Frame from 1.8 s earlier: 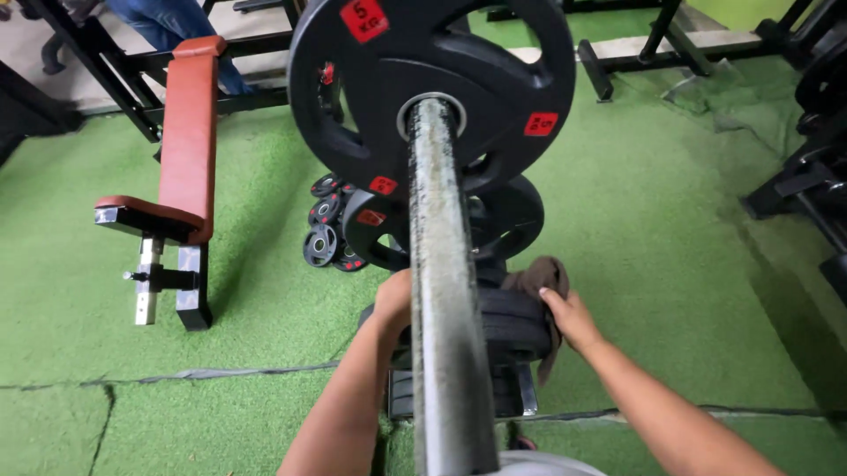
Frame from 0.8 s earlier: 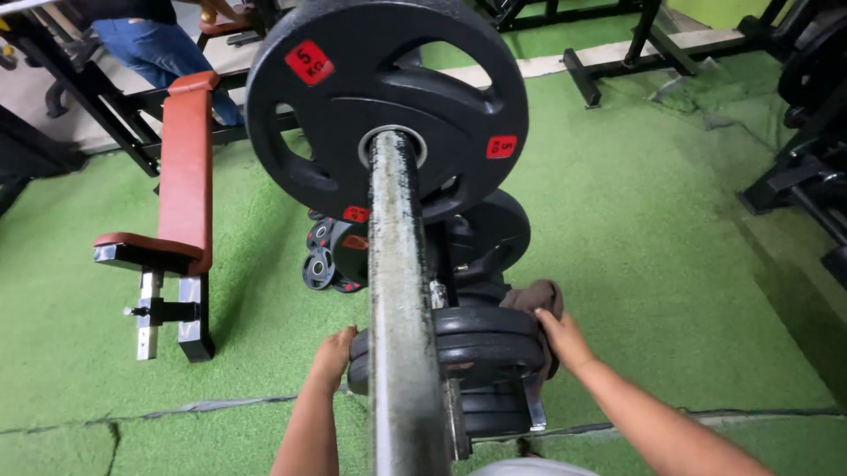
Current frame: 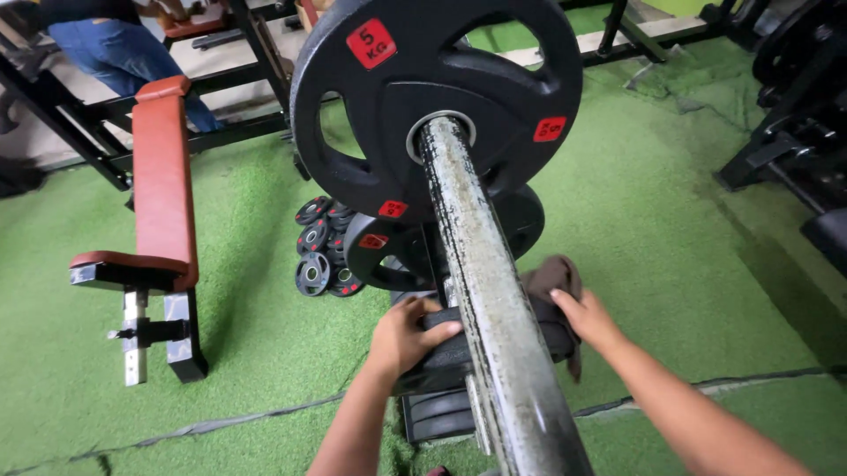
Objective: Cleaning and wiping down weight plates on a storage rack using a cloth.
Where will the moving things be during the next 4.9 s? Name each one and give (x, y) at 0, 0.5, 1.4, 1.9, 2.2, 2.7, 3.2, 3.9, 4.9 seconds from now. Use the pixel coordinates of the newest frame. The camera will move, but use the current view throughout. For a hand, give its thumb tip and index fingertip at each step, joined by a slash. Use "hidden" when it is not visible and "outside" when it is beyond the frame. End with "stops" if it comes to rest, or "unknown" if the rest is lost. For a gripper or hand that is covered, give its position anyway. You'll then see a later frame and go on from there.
brown cloth: (553, 291) (593, 314) (574, 228) (535, 249) (515, 261) (484, 278) (478, 319) (413, 242) (503, 236)
black weight plate with red labels: (476, 328) (477, 334) (460, 264) (460, 260) (461, 260) (455, 257) (445, 256) (439, 261) (446, 268)
black weight plate with red labels: (479, 357) (479, 366) (467, 325) (467, 325) (467, 325) (467, 325) (464, 364) (478, 385) (478, 385)
left hand: (452, 329)/(433, 312) (406, 346)/(410, 330) (407, 267)/(394, 254) (422, 262)/(383, 253) (419, 260)/(382, 248) (420, 269)/(362, 255) (408, 329)/(417, 354) (411, 254)/(388, 232) (382, 245)/(388, 238)
right hand: (554, 297)/(549, 294) (585, 328)/(573, 331) (519, 259)/(506, 275) (545, 260)/(533, 271) (549, 263)/(538, 271) (552, 287)/(542, 291) (495, 322)/(487, 321) (455, 258)/(453, 243) (463, 274)/(445, 247)

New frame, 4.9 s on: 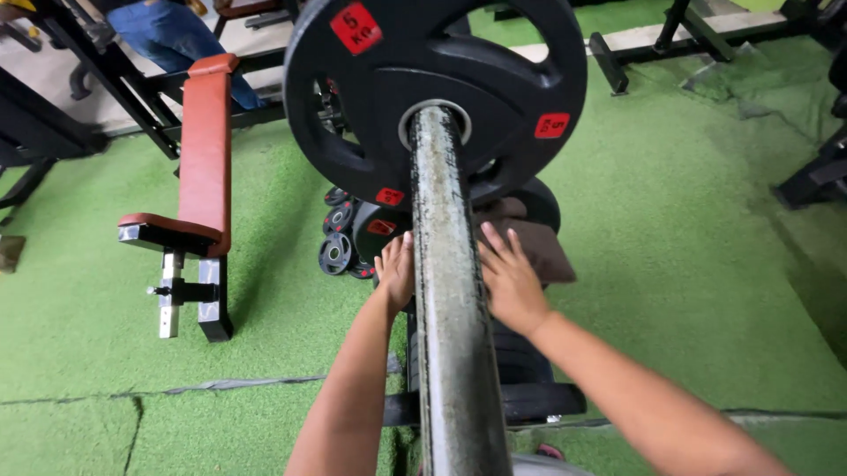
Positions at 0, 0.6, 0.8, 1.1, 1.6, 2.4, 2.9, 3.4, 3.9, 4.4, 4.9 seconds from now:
brown cloth: (532, 245) (508, 267) (513, 266) (539, 297) (533, 268) (520, 272) (541, 300) (534, 281) (520, 278) (518, 281) (522, 258)
left hand: (407, 240)/(413, 233) (423, 247)/(423, 231) (419, 243)/(418, 228) (446, 264)/(425, 233) (419, 267)/(401, 249) (474, 264)/(472, 234) (430, 262)/(432, 236) (403, 287)/(388, 258) (421, 280)/(415, 246) (431, 272)/(412, 246) (418, 280)/(394, 264)
right hand: (486, 279)/(469, 250) (468, 305)/(460, 283) (467, 291)/(465, 266) (535, 317)/(516, 294) (496, 298)/(487, 278) (515, 291)/(513, 266) (567, 279)/(573, 267) (529, 287)/(530, 269) (497, 301)/(494, 278) (518, 294)/(518, 265) (528, 273)/(532, 243)

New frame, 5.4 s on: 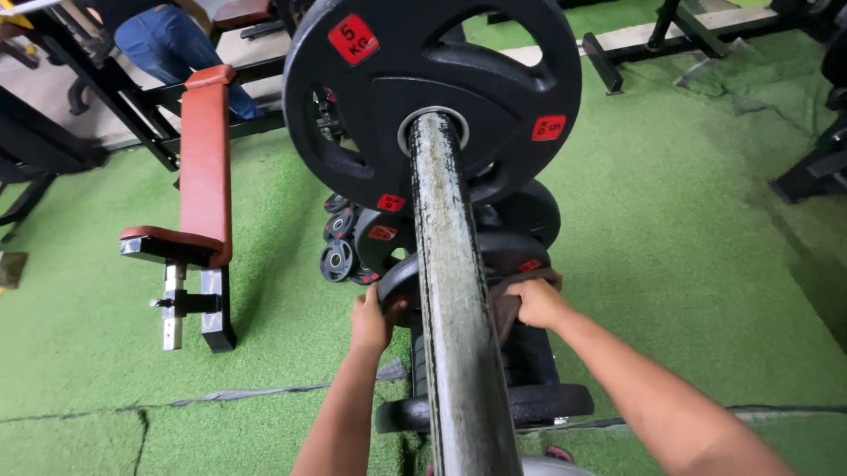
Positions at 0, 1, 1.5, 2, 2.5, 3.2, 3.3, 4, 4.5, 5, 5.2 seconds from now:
brown cloth: (512, 296) (524, 282) (502, 309) (491, 286) (486, 314) (491, 286) (492, 289) (502, 274) (495, 271) (516, 296) (525, 265)
left hand: (404, 304)/(377, 283) (439, 285)/(430, 243) (396, 297)/(386, 265) (437, 277)/(421, 248) (407, 276)/(398, 250) (388, 304)/(363, 278) (394, 294)/(373, 263) (412, 283)/(407, 245) (434, 286)/(411, 248) (430, 288)/(408, 247) (436, 283)/(409, 249)
right hand: (505, 306)/(498, 297) (518, 288)/(511, 276) (506, 303)/(498, 298) (482, 298)/(476, 296) (497, 304)/(496, 302) (491, 302)/(483, 296) (498, 306)/(486, 299) (498, 293)/(492, 281) (470, 298)/(462, 287) (525, 300)/(513, 287) (524, 279)/(520, 266)

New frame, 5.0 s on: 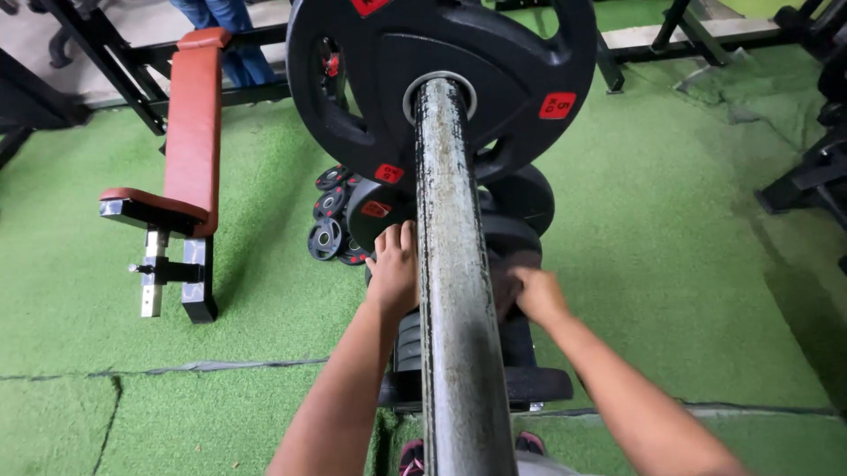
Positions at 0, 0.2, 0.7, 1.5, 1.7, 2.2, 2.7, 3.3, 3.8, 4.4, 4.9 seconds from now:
brown cloth: (510, 280) (523, 248) (571, 294) (486, 315) (480, 313) (599, 391) (538, 365) (534, 352) (473, 305) (510, 401) (502, 439)
black weight plate with red labels: (457, 258) (454, 259) (449, 258) (432, 247) stops
black weight plate with red labels: (474, 386) (474, 386) (474, 386) (470, 386) (465, 384) (477, 370) (474, 325) (459, 262) (459, 266) (451, 252) (451, 252)
left hand: (427, 263)/(409, 222) (434, 259)/(409, 223) (425, 266)/(402, 231) (430, 416)/(426, 378) (425, 412)/(420, 376) (418, 394)/(404, 343) (430, 341)/(417, 293) (430, 272)/(398, 215) (432, 274)/(401, 218) (426, 369)/(417, 351) (508, 416)/(520, 409)
right hand: (518, 284)/(507, 271) (520, 263)/(517, 250) (575, 296)/(569, 279) (475, 329)/(463, 302) (483, 320)/(482, 305) (541, 313)/(535, 291) (535, 306)/(557, 270) (530, 345)/(544, 322) (460, 320)/(496, 289) (505, 366)/(517, 372) (510, 458)/(524, 415)

